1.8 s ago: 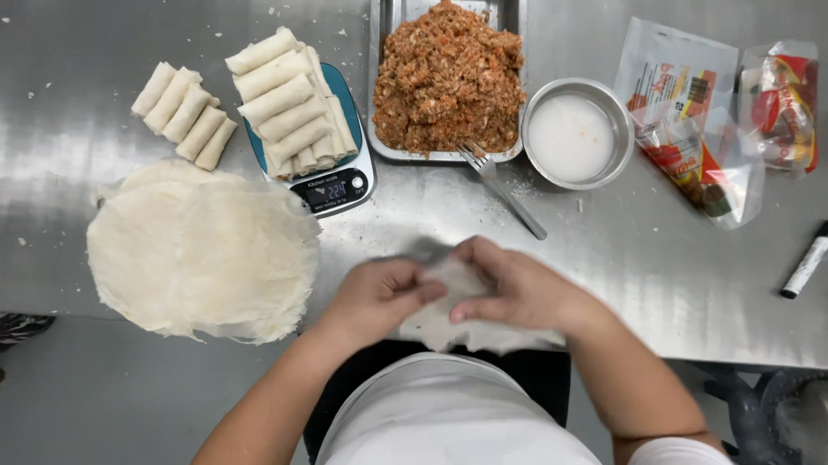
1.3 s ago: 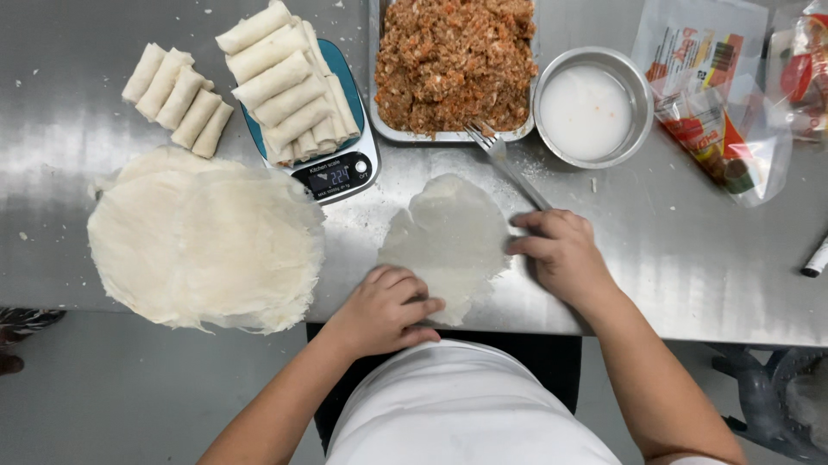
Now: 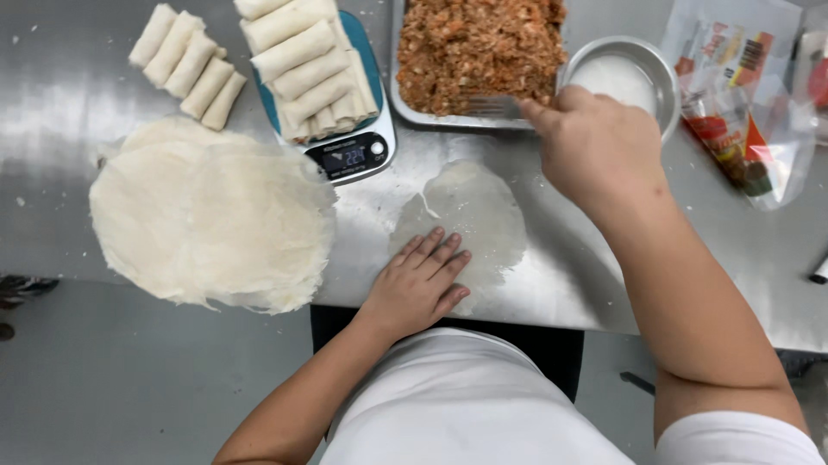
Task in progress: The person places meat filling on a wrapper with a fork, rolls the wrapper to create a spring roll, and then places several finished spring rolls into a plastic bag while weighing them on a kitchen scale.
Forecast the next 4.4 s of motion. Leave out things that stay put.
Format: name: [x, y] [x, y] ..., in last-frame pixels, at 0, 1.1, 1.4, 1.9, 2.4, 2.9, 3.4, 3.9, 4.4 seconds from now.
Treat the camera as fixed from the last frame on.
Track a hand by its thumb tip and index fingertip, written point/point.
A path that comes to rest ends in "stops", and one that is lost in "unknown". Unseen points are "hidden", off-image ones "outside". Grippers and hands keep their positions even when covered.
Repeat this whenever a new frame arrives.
thin wrapper rolled into a spring roll: [462, 232] [462, 232] [462, 232] [462, 232] [456, 210] [466, 211] [455, 205] [462, 258] [460, 259]
metal fork: [515, 107] [495, 261] [488, 260] [488, 262] [530, 156] stops
left hand: [466, 289]/[467, 255] [450, 301]/[444, 297] [450, 291]/[437, 301] [448, 284]/[445, 289] [455, 266]/[452, 258] [452, 248]/[460, 232] [456, 246]/[458, 233] [450, 292]/[461, 282] [460, 310]/[462, 282]
right hand: [552, 129]/[522, 106] [525, 282]/[505, 261] [518, 268]/[494, 260] [515, 268]/[490, 258] [468, 268]/[469, 253] [478, 256]/[472, 232] [478, 255]/[458, 237] [558, 182]/[583, 171] [488, 215]/[441, 215]

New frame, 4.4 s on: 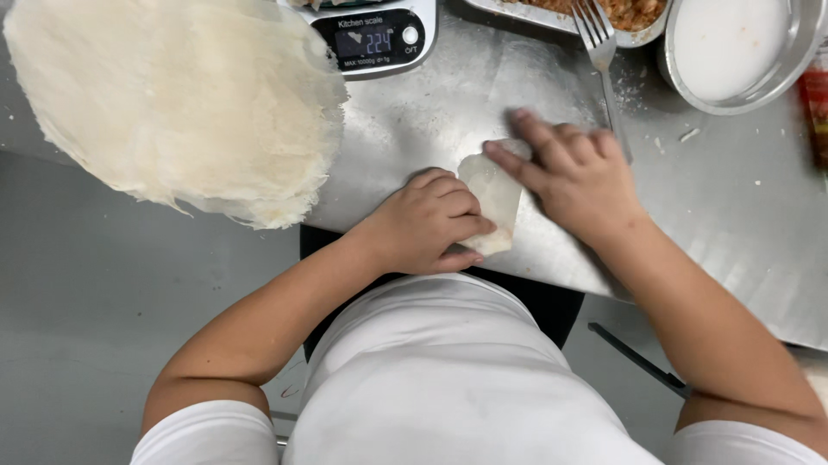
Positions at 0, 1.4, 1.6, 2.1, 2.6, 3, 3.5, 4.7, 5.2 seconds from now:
thin wrapper rolled into a spring roll: [492, 200] [503, 154] [472, 208] outside outside stops
clear printed plastic bag: [815, 110] [815, 110] [815, 110] [815, 110] [815, 110] outside outside [818, 144] outside
left hand: [482, 259]/[489, 228] [488, 161]/[490, 140] [457, 216]/[455, 196] outside [416, 180]/[427, 180] [212, 101]/[193, 73] unknown
right hand: [540, 152]/[483, 142] [507, 163]/[510, 132] [488, 216]/[486, 182] [505, 209]/[504, 183] [505, 206]/[499, 183] outside outside outside [815, 116]/outside

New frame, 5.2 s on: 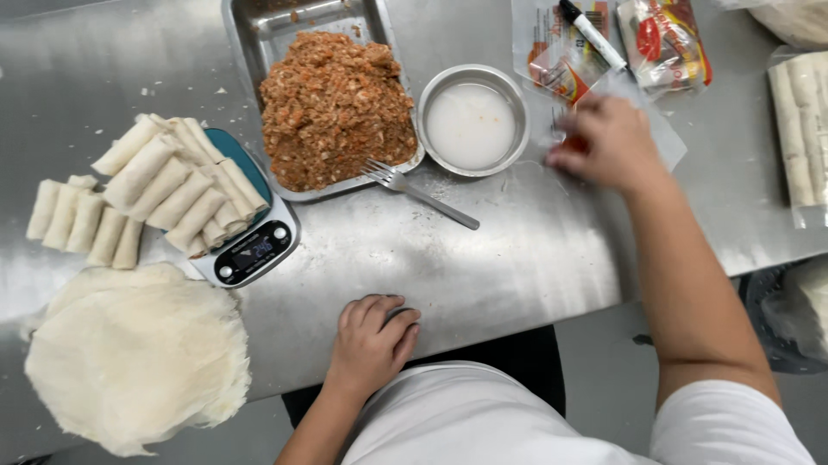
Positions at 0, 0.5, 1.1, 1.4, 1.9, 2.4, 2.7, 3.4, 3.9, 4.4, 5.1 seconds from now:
clear printed plastic bag: [615, 129] [513, 270] [279, 297] [298, 295] [305, 310] [410, 212] [433, 241] [422, 327] [384, 287] [382, 293] [360, 296]
bunch of spring rolls: hidden hidden hidden hidden hidden hidden [189, 208] [189, 208] [189, 208] [189, 208] [154, 208]
left hand: [414, 325]/[414, 316] [405, 324]/[424, 273] [352, 368]/[332, 335] [355, 370]/[361, 347] [325, 326]/[332, 329] [438, 376]/[442, 378] [450, 392]/[456, 393] [297, 303]/[305, 298] [276, 299]/[269, 289] [341, 326]/[302, 278] [149, 255]/[151, 221]
right hand: [558, 137]/[570, 121] [509, 335]/[502, 320] [369, 314]/[343, 307] [378, 292]/[350, 289] [360, 340]/[351, 342] [368, 205]/[352, 193] [369, 194]/[338, 193] [384, 284]/[344, 275] [446, 239]/[408, 259] [494, 236]/[453, 228] [153, 226]/[129, 208]

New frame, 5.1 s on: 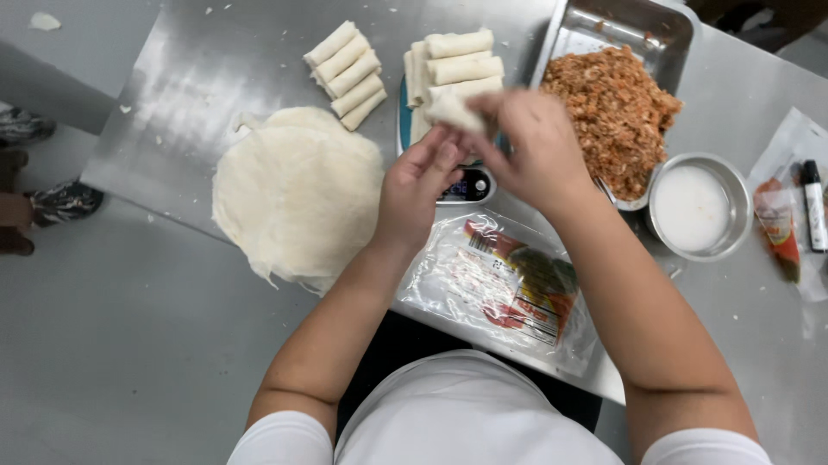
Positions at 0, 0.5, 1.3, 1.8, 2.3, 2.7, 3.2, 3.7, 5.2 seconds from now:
clear printed plastic bag: [502, 284] [502, 284] [502, 284] [502, 284] [502, 284] [502, 284] [502, 284] [502, 284] [524, 295]
bunch of spring rolls: [458, 114] [460, 161] [498, 268] [448, 252] [440, 191] [475, 244] [454, 250] [409, 204] hidden
left hand: [451, 149]/[448, 122] [449, 180]/[447, 155] [500, 273]/[497, 242] [480, 254]/[473, 238] [460, 192]/[448, 175] [488, 264]/[480, 249] [475, 257]/[467, 243] [439, 200]/[428, 186] [627, 359]/[624, 349]
right hand: [471, 130]/[474, 107] [476, 169]/[492, 138] [518, 289]/[528, 246] [458, 296]/[468, 247] [474, 182]/[487, 156] [498, 272]/[508, 238] [477, 278]/[479, 250] [470, 144]/[486, 134] [571, 354]/[574, 309]

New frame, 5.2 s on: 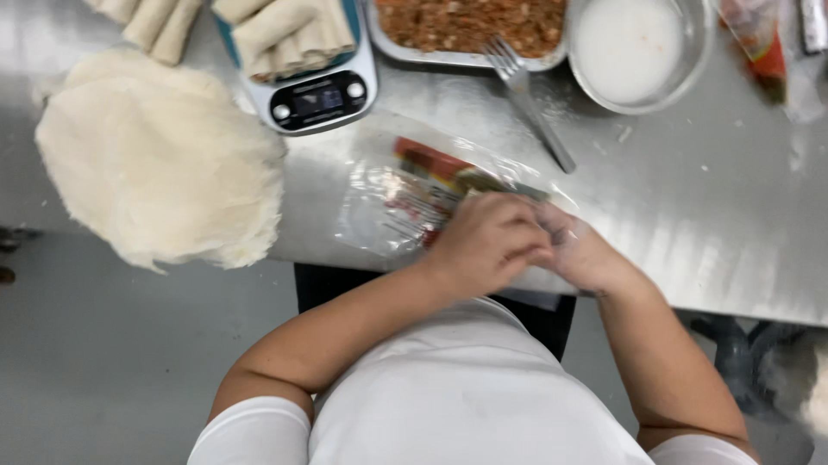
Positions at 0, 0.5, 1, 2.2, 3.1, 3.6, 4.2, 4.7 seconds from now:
clear printed plastic bag: [446, 207] [485, 221] [474, 220] stops
bunch of spring rolls: hidden [415, 215] [394, 236] stops
bunch of spring rolls: hidden hidden hidden [233, 53] [346, 152] [368, 167] [356, 167] [223, 140]
left hand: [548, 257]/[546, 246] [399, 138]/[376, 119] [390, 140]/[388, 139] [239, 80]/[250, 43] [354, 172]/[334, 114] [363, 175]/[357, 135] [362, 175]/[351, 142] [232, 135]/[233, 103]
right hand: [511, 258]/[509, 207] [485, 211]/[504, 185] [453, 257]/[428, 216] [243, 69]/[227, 22] [360, 177]/[370, 101] [386, 194]/[388, 139] [365, 215]/[374, 153] [280, 20]/outside

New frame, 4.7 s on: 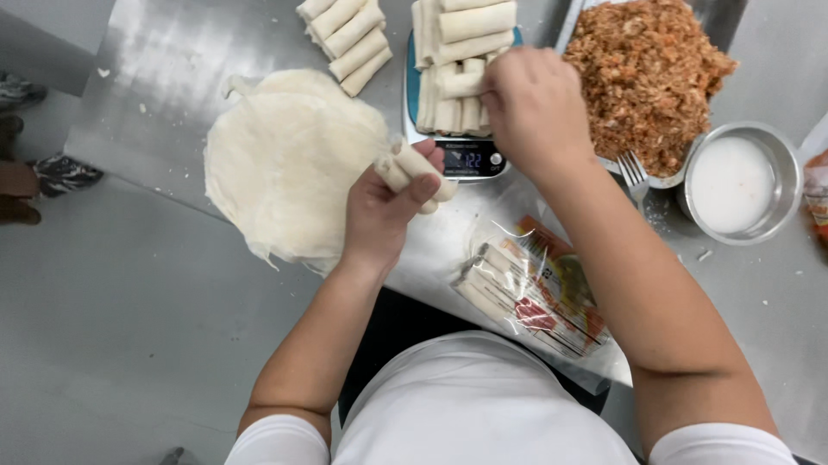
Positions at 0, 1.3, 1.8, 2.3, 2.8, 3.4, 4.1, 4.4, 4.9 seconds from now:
clear printed plastic bag: [537, 291] [537, 291] [537, 291] [537, 291] [546, 285] [571, 292] [575, 279] [577, 278] [564, 282]
bunch of spring rolls: [415, 174] [403, 166] [497, 222] [564, 277] [781, 340] [623, 346] [563, 248] [536, 236] [508, 253]
left hand: [435, 175]/[428, 146] [436, 166]/[429, 137] [519, 226]/[506, 212] [583, 290]/[573, 267] [605, 349]/[607, 335] [639, 356]/[625, 347] [497, 307]/[502, 272] [490, 304]/[496, 278] [481, 318]/[492, 292]
right hand: [485, 95]/[494, 81] [503, 28]/[504, 8] [517, 252]/[550, 191] [602, 302]/[618, 264] [741, 376]/[803, 341] [629, 382]/[636, 324] [570, 279]/[591, 224] [546, 261]/[560, 208] [525, 263]/[529, 214]

